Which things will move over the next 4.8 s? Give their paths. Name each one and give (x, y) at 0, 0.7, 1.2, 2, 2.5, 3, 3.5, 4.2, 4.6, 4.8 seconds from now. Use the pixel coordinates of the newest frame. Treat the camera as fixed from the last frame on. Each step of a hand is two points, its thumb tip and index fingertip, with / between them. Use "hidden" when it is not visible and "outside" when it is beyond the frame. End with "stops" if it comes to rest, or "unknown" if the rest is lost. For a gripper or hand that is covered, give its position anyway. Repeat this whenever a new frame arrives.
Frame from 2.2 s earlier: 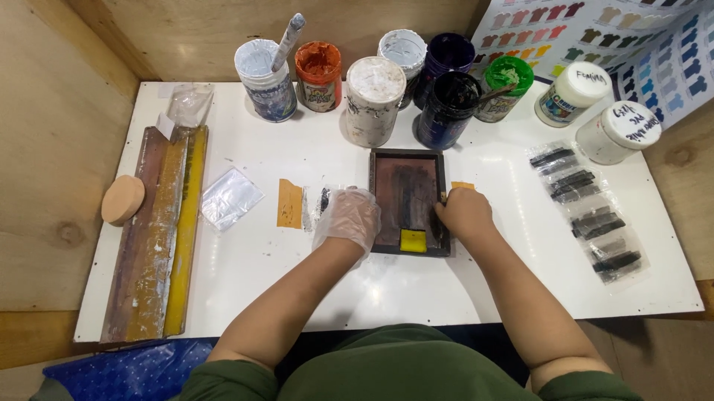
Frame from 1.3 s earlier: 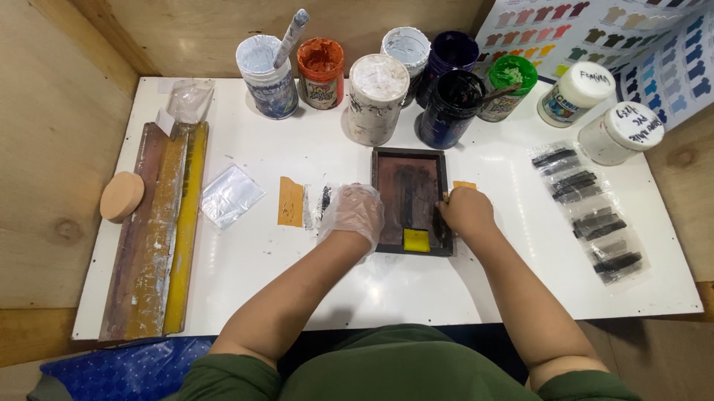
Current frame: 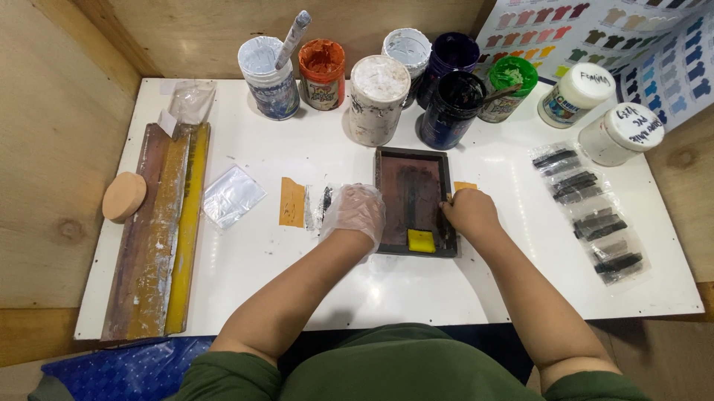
small dark wooden screen-printing frame: (414, 200) (417, 201) (422, 206) (443, 205) (449, 205) (459, 204) (453, 205) stops
left hand: (375, 217)/(371, 214) (375, 213)/(372, 210) (386, 209)/(378, 204) (374, 216)/(367, 219) (371, 224)/(369, 222) (390, 246)/(388, 246) (397, 243)/(393, 244) (413, 245)/(414, 248) (409, 241)/(411, 249) (401, 238)/(406, 242)
right hand: (446, 207)/(456, 209) (449, 207)/(459, 209) (458, 208)/(466, 209) (479, 207)/(486, 207) (486, 205)/(493, 205) (495, 207)/(503, 209) (489, 206)/(496, 206) stops

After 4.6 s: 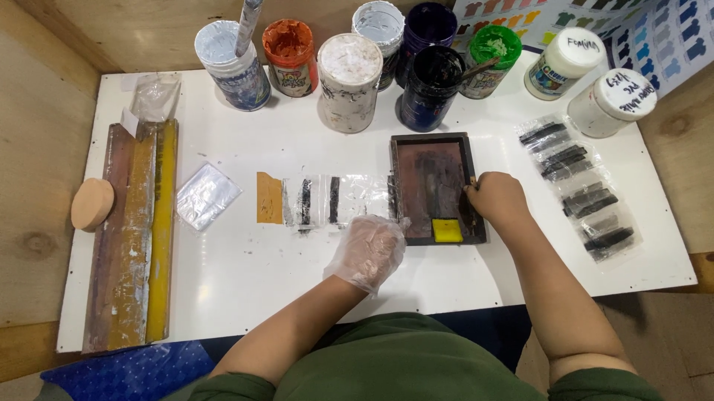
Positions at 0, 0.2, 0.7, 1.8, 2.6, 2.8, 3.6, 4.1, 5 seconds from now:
small dark wooden screen-printing frame: (436, 189) (437, 189) (439, 188) (439, 191) (434, 191) (435, 190) (483, 176) (439, 191) (433, 192)
left hand: (393, 232)/(396, 239) (384, 230)/(390, 233) (369, 224)/(381, 215) (395, 249)/(390, 238) (391, 245)/(382, 251) (391, 241)/(381, 249) (375, 227)/(394, 221) (393, 245)/(387, 236) (392, 241)/(379, 246)
right hand: (472, 188)/(481, 188) (472, 189)/(481, 189) (472, 190)/(482, 189) (474, 193)/(483, 194) (471, 192)/(479, 191) (471, 191)/(479, 190) (514, 179)/(522, 191) (474, 196)/(484, 197) (468, 193)/(476, 192)

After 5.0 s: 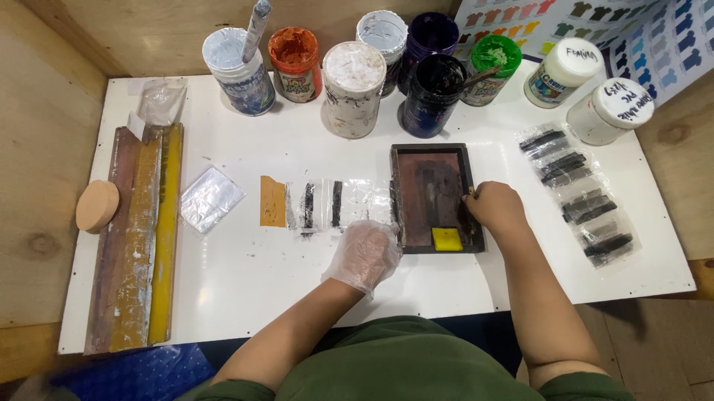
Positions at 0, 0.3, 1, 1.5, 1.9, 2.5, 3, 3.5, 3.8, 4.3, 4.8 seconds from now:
small yellow squeegee: (446, 239) (446, 239) (446, 239) (448, 238) (449, 212) (450, 241) (430, 205) (438, 231) (430, 195) (462, 237) (449, 210)
left hand: (393, 246)/(381, 251) (394, 250)/(380, 254) (400, 244)/(388, 236) (429, 253)/(409, 205) (432, 252)/(404, 207) (437, 255)/(411, 203) (437, 248)/(416, 202) (433, 249)/(416, 203) (442, 256)/(415, 205) stops
right hand: (469, 199)/(478, 198) (471, 198)/(479, 198) (474, 204)/(487, 194) (451, 255)/(446, 229) (462, 220)/(457, 207) (465, 245)/(456, 238) (446, 205)/(438, 201) (453, 233)/(447, 230) (443, 197)/(439, 196) (477, 239)/(468, 232) (459, 207)/(456, 207)

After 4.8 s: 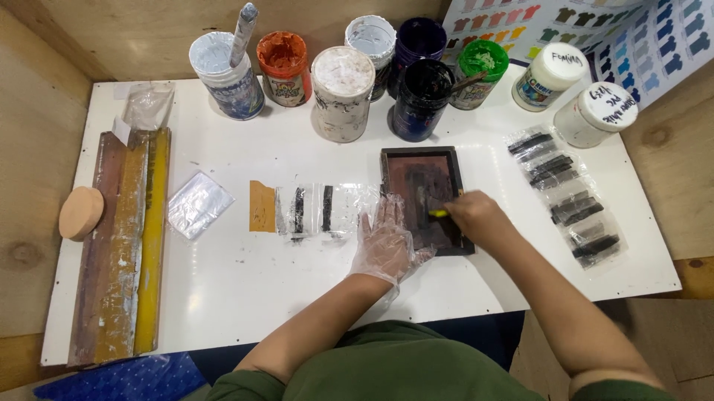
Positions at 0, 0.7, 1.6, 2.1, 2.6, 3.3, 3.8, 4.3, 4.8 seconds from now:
small yellow squeegee: (438, 213) (453, 222) (451, 177) (450, 194) (451, 191) (430, 199) (426, 186) (424, 190) (435, 202)
right hand: (448, 210)/(445, 210) (461, 218)/(451, 216) (455, 183)/(458, 174) (456, 201)/(461, 197) (454, 198)/(460, 198) (438, 204)/(444, 202) (436, 190)/(438, 191) (436, 194)/(436, 192) (444, 214)/(447, 210)

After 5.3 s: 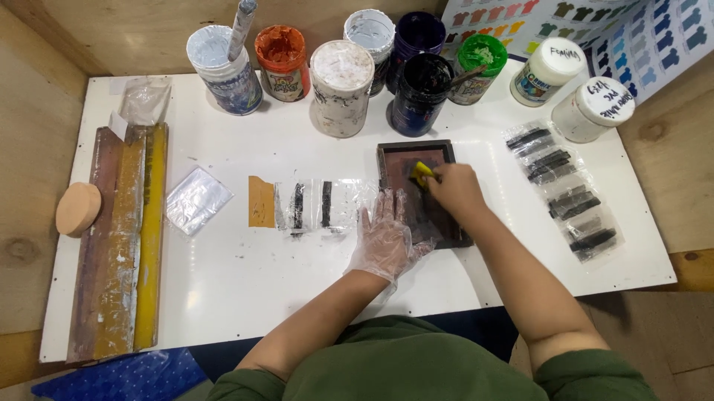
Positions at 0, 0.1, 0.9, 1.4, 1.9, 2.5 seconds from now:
small yellow squeegee: (422, 173) (425, 163) (414, 161) (416, 194) (423, 164) (427, 164)
right hand: (432, 179)/(435, 175) (433, 170)/(434, 165) (425, 162)/(422, 159) (423, 187)/(417, 183) (433, 163)/(431, 158) (438, 165)/(437, 159)

